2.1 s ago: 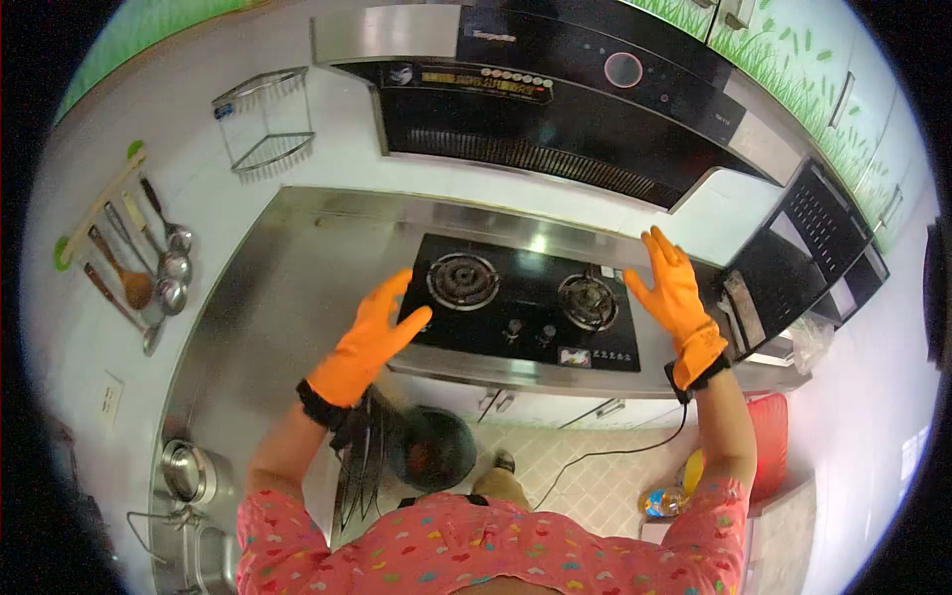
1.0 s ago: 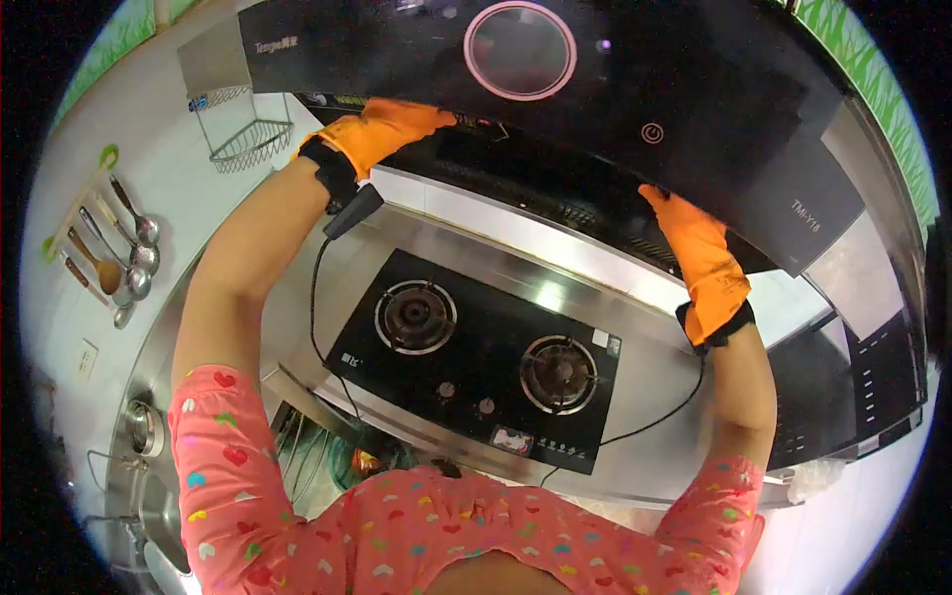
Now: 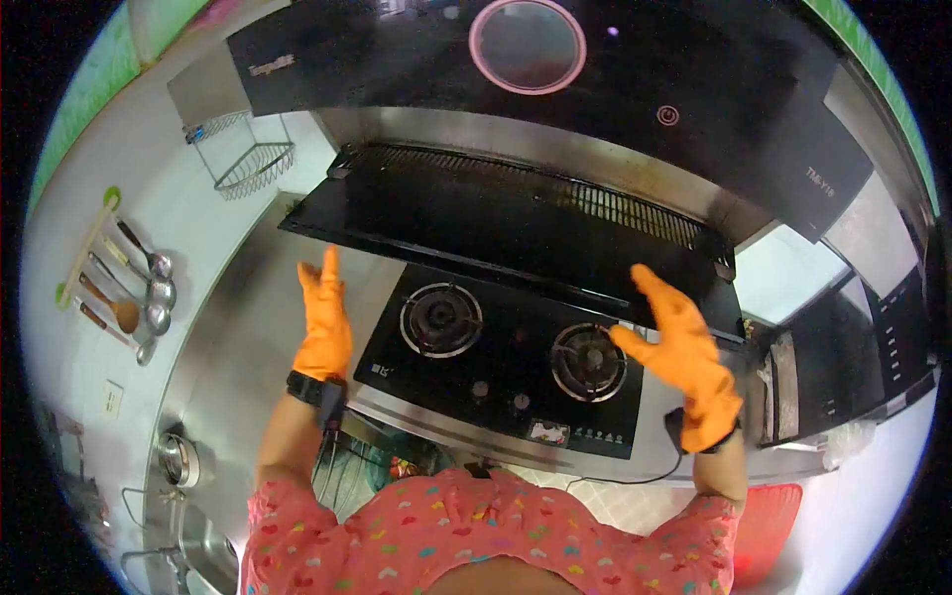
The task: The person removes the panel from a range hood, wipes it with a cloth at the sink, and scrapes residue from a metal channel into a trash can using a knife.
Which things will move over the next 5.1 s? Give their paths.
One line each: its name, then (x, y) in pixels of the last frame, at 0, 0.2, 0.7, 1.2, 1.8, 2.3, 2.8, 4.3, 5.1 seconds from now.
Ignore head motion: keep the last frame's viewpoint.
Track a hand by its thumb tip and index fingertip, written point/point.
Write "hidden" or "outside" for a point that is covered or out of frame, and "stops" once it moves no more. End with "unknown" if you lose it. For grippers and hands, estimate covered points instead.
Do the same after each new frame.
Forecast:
black slotted range hood panel: (513, 231) (525, 234) (561, 241) (578, 257) (587, 255) (563, 254) (494, 251) (227, 436) (211, 522)
left hand: (339, 265)/(310, 250) (325, 238)/(352, 242) (346, 224)/(344, 226) (339, 211)/(340, 211) (326, 187)/(323, 187) (334, 248)/(337, 224) (335, 254)/(335, 258) (256, 560)/(255, 558) outside
right hand: (629, 329)/(645, 273) (758, 282)/(769, 274) (736, 289)/(722, 289) (742, 285)/(732, 289) (745, 284)/(735, 287) (754, 347)/(748, 307) (709, 276)/(704, 257) (228, 294)/(231, 301) (149, 425)/(158, 425)

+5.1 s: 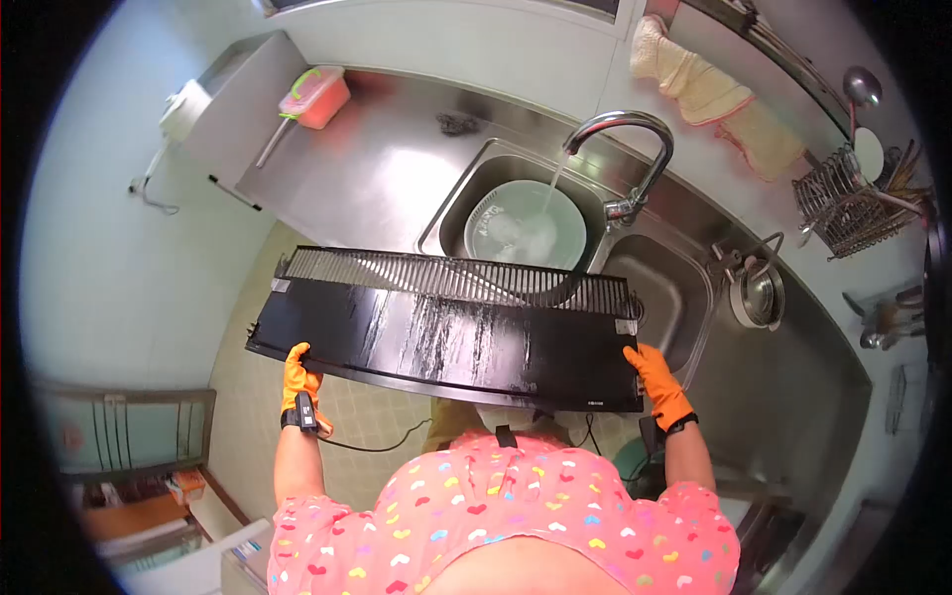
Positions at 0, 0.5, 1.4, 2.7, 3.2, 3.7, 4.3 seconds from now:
black slotted range hood panel: (446, 330) (434, 324) (402, 310) (379, 262) (371, 248) stops
cream dishcloth with pink trim: (762, 141) (762, 141) (762, 141) (762, 141) (762, 141) (698, 81) (709, 118)
chrome faucet lever: (613, 217) (613, 217) (609, 189) (613, 176) stops
left hand: (304, 344)/(307, 343) (279, 337)/(297, 339) (268, 377)/(284, 381) (249, 336)/(266, 338) (281, 366)/(289, 372) (302, 373)/(304, 377) (303, 363)/(307, 364)
right hand: (626, 348)/(619, 355) (602, 325)/(618, 341) (596, 200)/(594, 212) (520, 233)/(536, 225) (710, 85)/(708, 100) (710, 43)/(697, 54) (762, 109)/(754, 99)

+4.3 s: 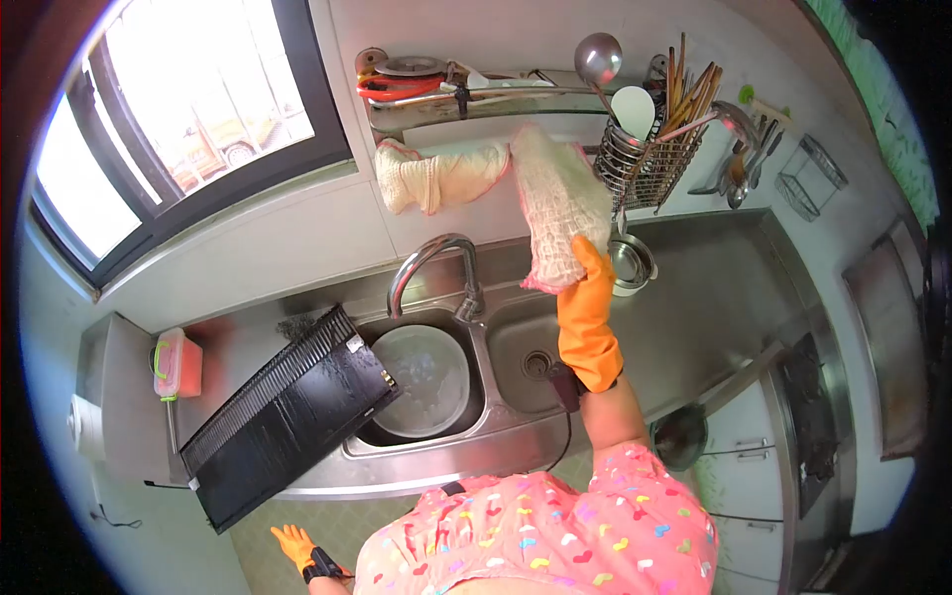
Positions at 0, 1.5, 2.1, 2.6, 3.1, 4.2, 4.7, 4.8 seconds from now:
cream dishcloth with pink trim: (562, 208) (423, 384) (434, 386) (432, 389) (441, 386) (449, 372) stops
left hand: (269, 531)/(273, 528) (291, 563)/(298, 564) (302, 564)/(306, 566) (303, 553)/(306, 553) (320, 492)/(324, 490) (328, 432)/(349, 435) (304, 437)/(316, 437) (304, 441)/(317, 444)
right hand: (581, 243)/(575, 226) (441, 381)/(444, 369) (439, 397)/(425, 384) (431, 376)/(433, 376) (440, 372)/(441, 368) (454, 374)/(452, 366) (460, 370)/(459, 365) (458, 366)/(457, 361)

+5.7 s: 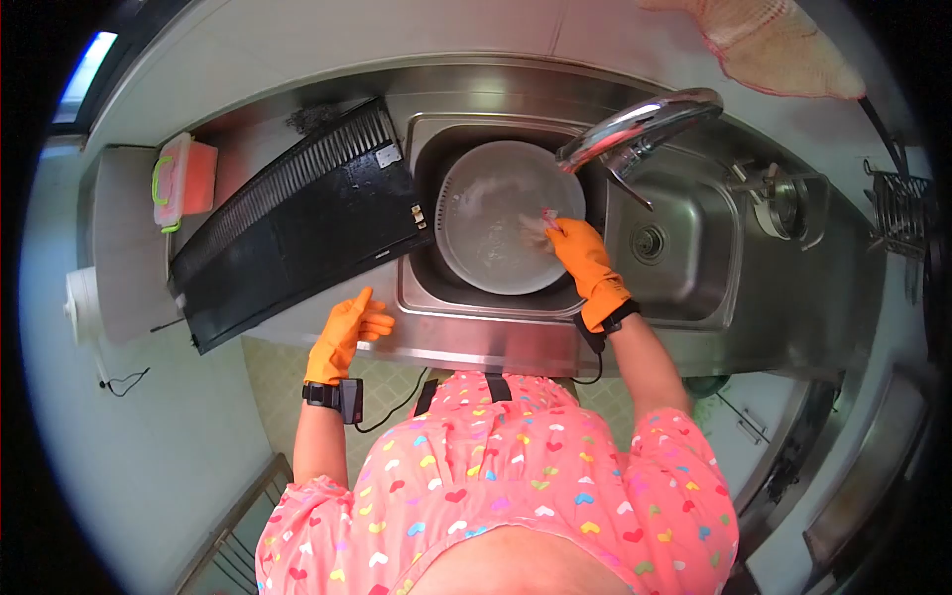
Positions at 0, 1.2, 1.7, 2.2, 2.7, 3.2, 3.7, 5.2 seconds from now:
black slotted range hood panel: (295, 226) (321, 237) (275, 248) (308, 261) (340, 255) (313, 253) (328, 249) (322, 256)
cream dishcloth with pink trim: (537, 228) (488, 195) (447, 187) (518, 219) (539, 209) (459, 215) (447, 196) (316, 234)
left hand: (367, 287)/(382, 308) (192, 320)/(198, 327) (193, 320)/(201, 336) (199, 334)/(205, 349) (184, 347)/(196, 349) (166, 356)/(177, 352) (170, 356)/(183, 351) (173, 359)/(184, 351)
right hand: (551, 232)/(553, 231) (500, 184)/(506, 182) (442, 185)/(453, 186) (515, 216)/(523, 216) (543, 199)/(551, 199) (452, 239)/(455, 217) (452, 221)/(449, 201) (324, 264)/(319, 249)

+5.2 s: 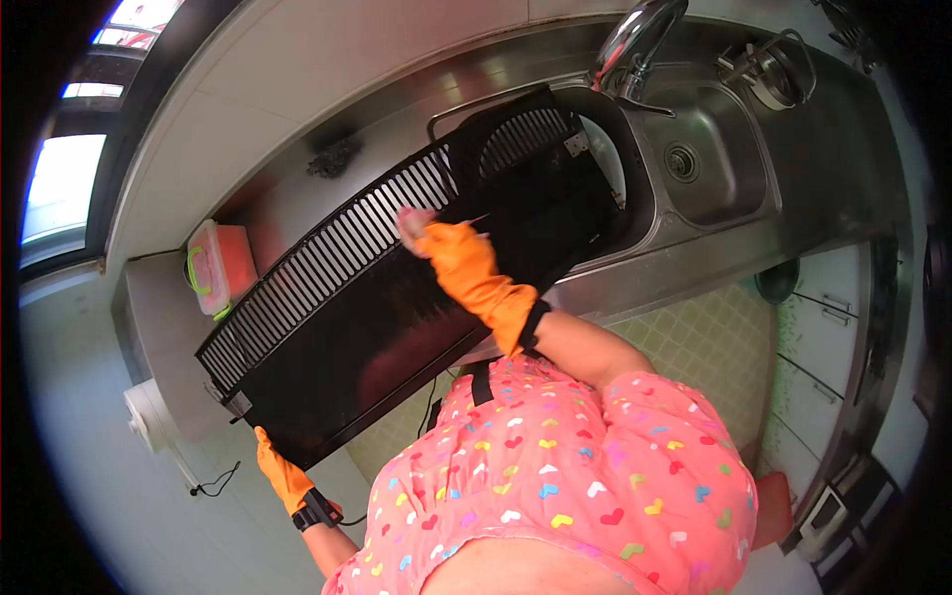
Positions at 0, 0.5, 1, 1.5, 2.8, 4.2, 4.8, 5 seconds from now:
black slotted range hood panel: (409, 280) (408, 277) (404, 278) (408, 270) (388, 274) (396, 250) (402, 232) (404, 234)
cream dishcloth with pink trim: (415, 226) (395, 232) (529, 129) (492, 120) (386, 179) (408, 139) (503, 105) (568, 96)
right hand: (431, 257)/(424, 240) (419, 234)/(413, 226) (526, 150)/(520, 144) (505, 164)/(500, 126) (402, 183)/(389, 176) (409, 170)/(405, 169) (515, 106)/(505, 101) (574, 112)/(570, 100)

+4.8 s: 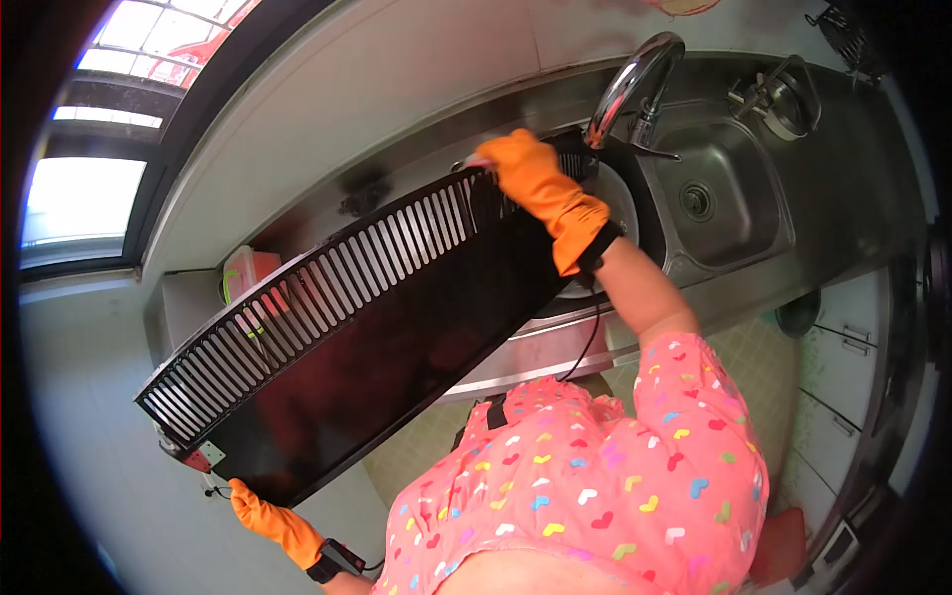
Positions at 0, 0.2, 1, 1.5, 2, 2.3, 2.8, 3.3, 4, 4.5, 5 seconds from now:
black slotted range hood panel: (379, 305) (380, 308) (392, 313) (378, 330) (383, 321) (385, 323) (359, 341) (339, 360) (317, 374) (344, 359) (376, 341)
cream dishcloth with pink trim: (479, 159) (564, 140) (605, 213) (319, 261) (538, 178) (581, 186) (299, 311) (187, 365) (448, 287) (261, 413) (487, 283)
right hand: (493, 160)/(481, 154) (571, 159)/(566, 145) (604, 214)/(608, 210) (276, 326)/(264, 320) (548, 192)/(548, 184) (574, 196)/(574, 186) (294, 382)/(278, 381) (219, 418)/(203, 413) (446, 316)/(428, 321) (279, 465)/(271, 459) (477, 333)/(472, 331)

